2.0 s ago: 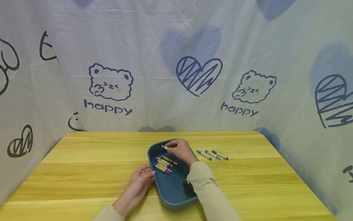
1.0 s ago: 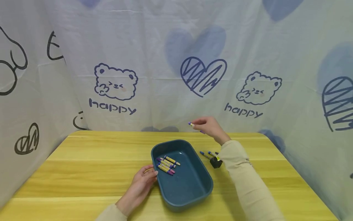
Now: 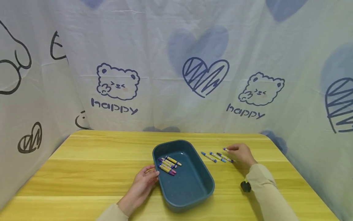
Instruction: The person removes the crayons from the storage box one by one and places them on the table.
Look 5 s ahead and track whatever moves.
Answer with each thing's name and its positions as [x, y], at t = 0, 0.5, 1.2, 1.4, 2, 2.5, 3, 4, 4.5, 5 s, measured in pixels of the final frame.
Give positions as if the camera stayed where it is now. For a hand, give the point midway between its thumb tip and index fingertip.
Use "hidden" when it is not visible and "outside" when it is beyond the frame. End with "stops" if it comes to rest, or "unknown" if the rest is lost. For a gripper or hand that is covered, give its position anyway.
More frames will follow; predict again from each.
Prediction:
right hand: [223, 148] [226, 152] [227, 152] [228, 151] [222, 137] [206, 132] [189, 137] [170, 144] [171, 153] [170, 155]

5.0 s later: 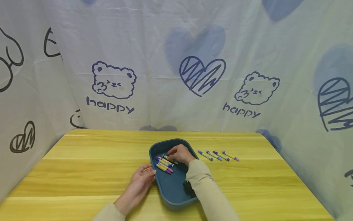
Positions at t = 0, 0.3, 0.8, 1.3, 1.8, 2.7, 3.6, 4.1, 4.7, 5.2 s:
pale peach crayon with yellow wrapper: [170, 160] [170, 160] [170, 154] [168, 150] [171, 139] [198, 130] [224, 145] [236, 150] [239, 155] [239, 156]
right hand: [167, 154] [167, 155] [167, 150] [165, 147] [167, 136] [193, 128] [217, 141] [229, 147] [232, 151] [232, 152]

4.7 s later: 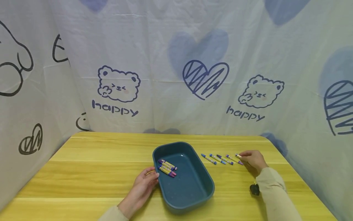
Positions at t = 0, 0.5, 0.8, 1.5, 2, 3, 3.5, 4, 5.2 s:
right hand: [236, 155] [236, 156] [236, 155] [221, 141] [202, 140] [173, 144] [170, 151] [169, 157] [169, 160]

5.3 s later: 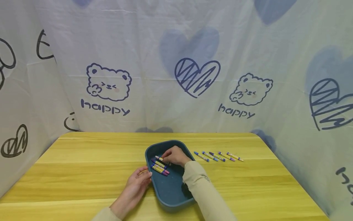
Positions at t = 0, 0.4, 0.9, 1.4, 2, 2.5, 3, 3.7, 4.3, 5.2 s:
light pink crayon with yellow wrapper: [162, 160] [162, 157] [161, 152] [165, 137] [187, 135] [202, 144] [211, 156] [222, 164] [222, 168] [222, 169]
right hand: [162, 157] [161, 155] [160, 150] [165, 136] [185, 134] [198, 141] [206, 152] [217, 161] [217, 164] [216, 158]

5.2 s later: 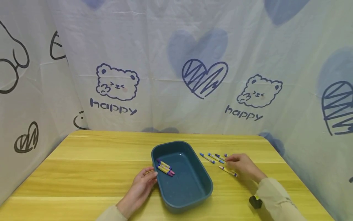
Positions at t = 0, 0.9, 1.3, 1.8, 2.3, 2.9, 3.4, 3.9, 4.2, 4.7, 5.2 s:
purple crayon with yellow wrapper: [165, 165] [165, 165] [165, 165] [165, 165] [165, 165] [165, 164] [165, 163] [165, 160] [165, 160] [166, 156] [181, 143]
right hand: [222, 160] [199, 141] [182, 141] [171, 146] [166, 152] [163, 159] [163, 160] [164, 157] [163, 156] [164, 152] [179, 141]

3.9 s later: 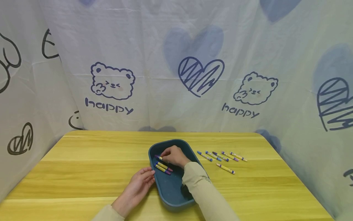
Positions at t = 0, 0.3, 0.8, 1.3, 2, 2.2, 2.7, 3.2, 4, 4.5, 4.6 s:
purple crayon with yellow wrapper: [163, 159] [162, 159] [163, 155] [178, 142] [200, 145] [207, 146] [223, 155] [233, 163] [236, 168] stops
right hand: [161, 156] [161, 155] [162, 151] [176, 140] [197, 142] [203, 144] [218, 151] [228, 159] [230, 163] stops

